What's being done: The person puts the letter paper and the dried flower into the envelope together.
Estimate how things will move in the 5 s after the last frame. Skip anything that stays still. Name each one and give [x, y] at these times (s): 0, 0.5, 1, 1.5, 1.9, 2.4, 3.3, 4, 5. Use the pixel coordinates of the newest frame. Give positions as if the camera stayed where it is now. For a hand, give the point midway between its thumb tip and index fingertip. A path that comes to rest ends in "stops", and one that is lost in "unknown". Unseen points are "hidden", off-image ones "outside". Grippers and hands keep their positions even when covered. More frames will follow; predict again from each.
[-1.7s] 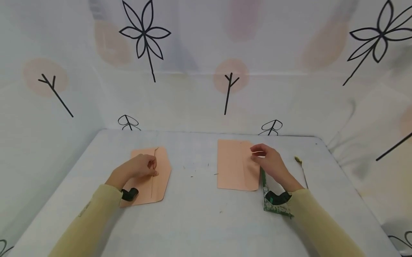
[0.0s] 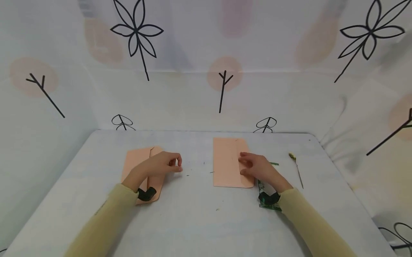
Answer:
peach envelope: [233, 163] [230, 162] [225, 162] stops
left hand: [186, 170] [203, 174] [224, 172] [236, 174] [238, 171] [236, 167] [237, 170] stops
right hand: [246, 166] [242, 170] [237, 171] [237, 172] [237, 173] [237, 172] [241, 170] [274, 163] [280, 179]

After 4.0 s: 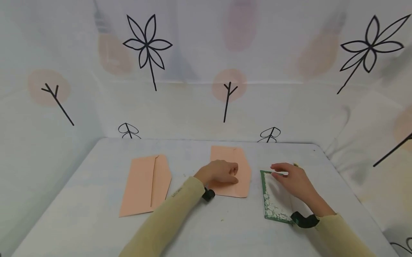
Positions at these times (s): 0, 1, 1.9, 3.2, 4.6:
green-bordered letter paper: [276, 196] [276, 196] [275, 196] [272, 196] [273, 185]
right hand: [278, 172] [285, 189] [284, 189] [284, 189] [285, 179]

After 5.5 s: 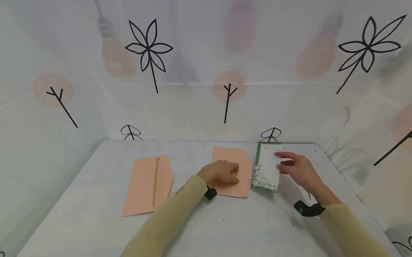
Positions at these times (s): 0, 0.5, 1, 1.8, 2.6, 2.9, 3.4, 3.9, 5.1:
green-bordered letter paper: [267, 166] [258, 167] [251, 171] [248, 174] stops
left hand: [241, 180] [242, 179] [243, 178] [243, 180] [247, 176] [247, 177] [246, 177] [248, 179] [252, 175]
right hand: [283, 160] [273, 162] [266, 165] [261, 167] [254, 166] [253, 168] [253, 169] [252, 167] [254, 164]

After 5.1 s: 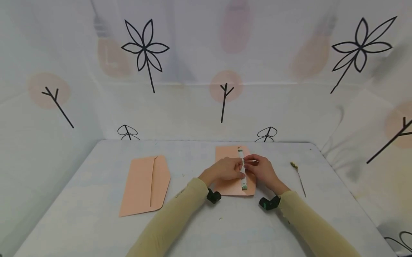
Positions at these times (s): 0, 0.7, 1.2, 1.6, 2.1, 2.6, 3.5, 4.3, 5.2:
right hand: [250, 163] [248, 164] [250, 165] [256, 166] [276, 165] [300, 165] [309, 177] [307, 179] [307, 179]

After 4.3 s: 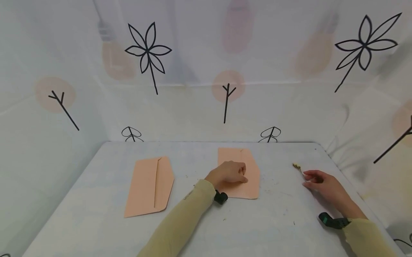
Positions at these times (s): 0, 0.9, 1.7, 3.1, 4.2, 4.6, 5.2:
dried flower: [305, 177] [300, 176] [297, 168] [279, 170] [251, 171] [245, 171] [245, 170]
right hand: [312, 179] [312, 179] [304, 173] [284, 175] [258, 172] [252, 172] [252, 172]

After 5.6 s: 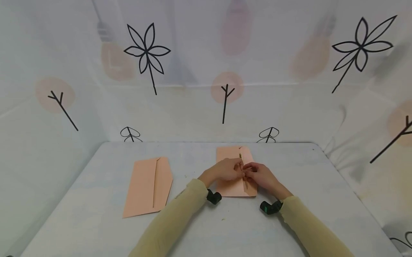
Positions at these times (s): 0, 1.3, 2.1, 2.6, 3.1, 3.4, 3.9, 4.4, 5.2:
left hand: [248, 173] [248, 172] [248, 172] [248, 173] [248, 178] [248, 179] [248, 180] [249, 179] [241, 166]

